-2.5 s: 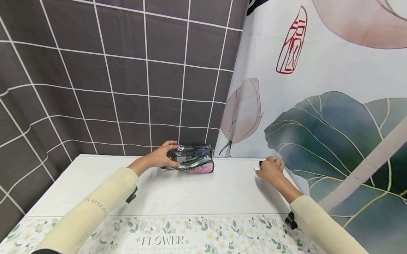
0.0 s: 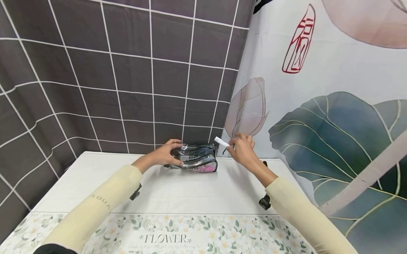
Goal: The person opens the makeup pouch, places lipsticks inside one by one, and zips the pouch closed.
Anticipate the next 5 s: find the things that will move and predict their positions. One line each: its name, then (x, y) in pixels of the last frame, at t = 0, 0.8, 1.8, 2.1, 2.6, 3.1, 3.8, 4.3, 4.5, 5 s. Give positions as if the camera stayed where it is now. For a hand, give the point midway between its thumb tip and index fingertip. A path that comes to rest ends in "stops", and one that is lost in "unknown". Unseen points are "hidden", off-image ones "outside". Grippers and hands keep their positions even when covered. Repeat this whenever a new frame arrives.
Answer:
white lipstick tube: (222, 143) (203, 148) hidden hidden hidden hidden hidden hidden hidden hidden
black lipstick tube: (265, 166) (265, 166) (265, 166) (265, 166) (265, 166) (265, 165) (264, 164) (264, 165) (261, 165) (242, 153)
right hand: (231, 147) (212, 149) (205, 148) (213, 144) (237, 154) (255, 165) (270, 171) (272, 170) (270, 171) (251, 160)

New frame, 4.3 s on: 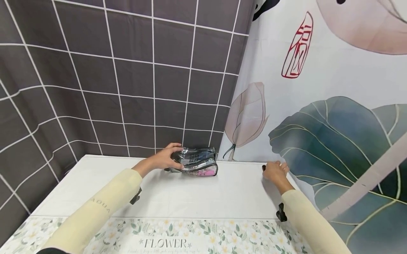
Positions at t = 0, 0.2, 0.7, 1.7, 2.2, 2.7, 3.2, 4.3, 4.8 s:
black lipstick tube: (265, 169) (261, 168) (242, 156) (208, 145) (203, 151) hidden hidden hidden hidden
left hand: (186, 158) (186, 158) (186, 159) (186, 158) (186, 159) (187, 158) (186, 157) (196, 157) (198, 158)
right hand: (272, 174) (270, 175) (251, 164) (217, 148) (211, 152) (209, 153) (217, 151) (220, 162) (222, 166)

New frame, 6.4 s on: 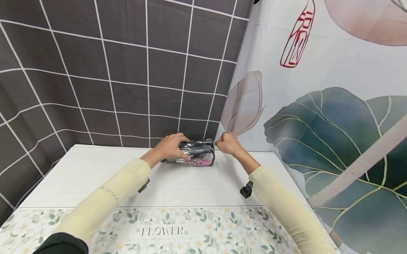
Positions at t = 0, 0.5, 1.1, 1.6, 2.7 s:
left hand: (192, 150) (193, 150) (193, 148) (186, 146) (175, 141)
right hand: (221, 145) (207, 144) (191, 148) (200, 142) (199, 143)

